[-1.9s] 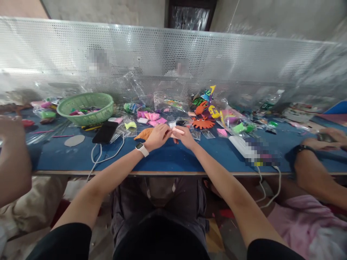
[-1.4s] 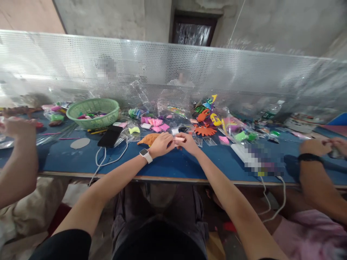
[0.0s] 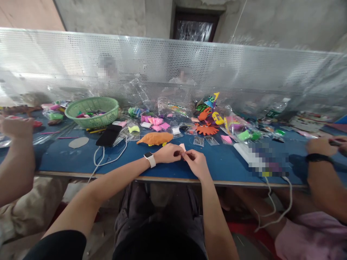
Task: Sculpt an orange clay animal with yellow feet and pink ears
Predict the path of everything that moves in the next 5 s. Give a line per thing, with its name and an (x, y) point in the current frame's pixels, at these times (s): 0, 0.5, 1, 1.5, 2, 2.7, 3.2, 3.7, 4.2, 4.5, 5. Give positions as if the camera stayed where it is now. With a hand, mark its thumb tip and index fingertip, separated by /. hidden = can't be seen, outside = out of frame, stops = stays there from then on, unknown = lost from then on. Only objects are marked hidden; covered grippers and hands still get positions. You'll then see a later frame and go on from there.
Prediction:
left hand: (178, 156)/(179, 158) (183, 152)/(179, 154) (183, 153)/(177, 154) (182, 154)/(178, 154) (185, 156)/(179, 155) (179, 156)/(178, 157) (182, 157)/(179, 158) (181, 156)/(180, 158) (178, 154)/(182, 154) (176, 152)/(187, 147) (184, 161)/(185, 152)
right hand: (181, 152)/(183, 157) (181, 154)/(184, 145) (180, 157)/(181, 148) (181, 158)/(181, 147) (180, 160)/(185, 153) (181, 157)/(181, 157) (181, 154)/(184, 158) (182, 154)/(184, 160) (186, 156)/(186, 154) stops

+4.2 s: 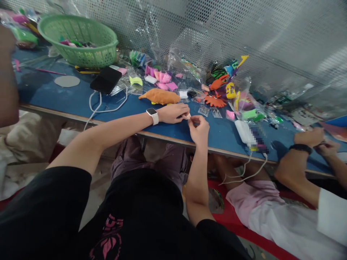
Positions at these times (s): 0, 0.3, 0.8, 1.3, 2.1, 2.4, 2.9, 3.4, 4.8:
left hand: (181, 117)/(185, 118) (180, 116)/(191, 113) (185, 125)/(188, 117) (187, 124)/(193, 113) (190, 120)/(189, 117) (189, 120)/(183, 118) (187, 121)/(185, 120) (188, 121)/(186, 120) (185, 121)/(185, 122)
right hand: (189, 121)/(190, 119) (184, 122)/(189, 117) (188, 120)/(189, 119) (190, 117)/(188, 123) (190, 117)/(190, 124) (187, 121)/(188, 126) (185, 122)/(187, 127) (185, 122)/(186, 127) (190, 118)/(189, 123)

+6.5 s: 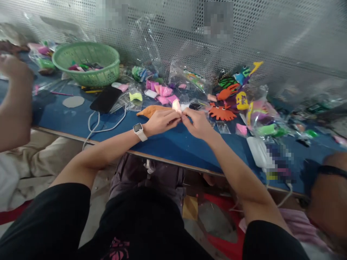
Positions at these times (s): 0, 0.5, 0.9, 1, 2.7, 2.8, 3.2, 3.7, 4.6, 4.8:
small clear bag of pale pink clay: (177, 106) (178, 110) (174, 113) (177, 112) (178, 120) (178, 120) (178, 121) (177, 116) (176, 107) (176, 108)
left hand: (178, 119)/(179, 119) (181, 122)/(181, 122) (178, 123)/(175, 128) (177, 122)/(174, 127) unknown
right hand: (180, 117)/(183, 122) (182, 119)/(182, 123) (178, 120)/(179, 126) (180, 119)/(182, 126) (185, 118)/(187, 124) (184, 119)/(186, 125) (184, 120)/(186, 125) (185, 111)/(187, 120) (185, 113)/(182, 106) (184, 113)/(183, 108)

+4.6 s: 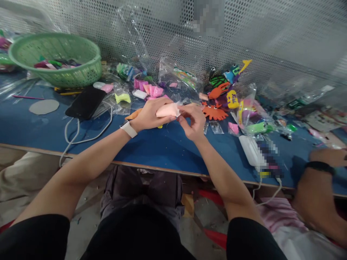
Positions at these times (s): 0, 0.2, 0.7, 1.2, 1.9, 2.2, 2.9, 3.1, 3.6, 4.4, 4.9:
small clear bag of pale pink clay: (169, 110) (168, 111) (166, 110) (166, 110) (164, 108) (163, 108) (163, 110) (163, 110) (165, 103) (169, 106) (169, 108)
left hand: (178, 122)/(174, 108) (177, 120)/(173, 109) (174, 119)/(172, 108) (174, 119)/(172, 109) (172, 119)/(169, 108) (171, 118)/(167, 108) (171, 118)/(167, 111) (172, 118)/(168, 111) (169, 110)/(168, 100) (169, 109)/(171, 107) (173, 112)/(171, 109)
right hand: (179, 116)/(175, 109) (177, 116)/(176, 111) (176, 118)/(174, 110) (176, 118)/(174, 112) (170, 123)/(171, 108) (166, 125)/(168, 106) (164, 126)/(166, 107) (164, 125)/(166, 108) (165, 127)/(169, 106) (167, 123)/(169, 103) (164, 125)/(168, 103)

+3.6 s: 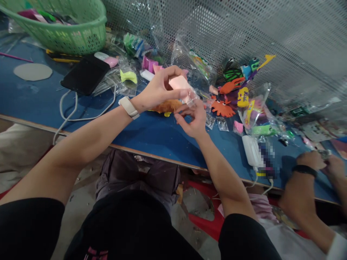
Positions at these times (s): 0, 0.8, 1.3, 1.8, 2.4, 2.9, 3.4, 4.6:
small clear bag of pale pink clay: (182, 87) (185, 91) (185, 94) (176, 94) (177, 98) (177, 99) (178, 98) (164, 89)
left hand: (189, 95)/(184, 85) (191, 94)/(187, 93) (193, 98)/(186, 95) (177, 53)/(180, 87) (178, 70)/(192, 93) (178, 68)/(183, 93) unknown
right hand: (176, 116)/(184, 92) (177, 111)/(184, 89) (174, 113)/(182, 88) (169, 113)/(172, 95) (170, 115)/(175, 92) (169, 116)/(173, 94) (165, 115)/(168, 111) (155, 115)/(160, 97)

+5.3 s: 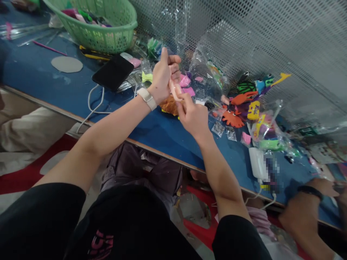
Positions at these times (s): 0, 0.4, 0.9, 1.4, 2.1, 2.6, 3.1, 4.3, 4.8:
small clear bag of pale pink clay: (175, 90) (184, 82) (184, 84) (192, 81) (195, 86) (204, 80) (197, 76) (197, 83) (195, 81)
small piece of pale pink clay: hidden hidden hidden hidden hidden (215, 92) (214, 89) (211, 104) (205, 106)
left hand: (168, 35)/(174, 61) (181, 41)/(184, 62) (186, 37)/(190, 63) (188, 51)/(196, 74) (197, 64)/(200, 75) (205, 77)/(206, 71) (194, 61)/(191, 68) (197, 88)/(197, 76) (200, 79)/(195, 76)
right hand: (177, 102)/(176, 97) (184, 100)/(191, 83) (182, 96)/(183, 97) (202, 92)/(195, 84) (197, 92)/(196, 87) (212, 90)/(205, 82) (215, 89)/(204, 86) (202, 95)/(196, 89) (190, 97)/(197, 82)

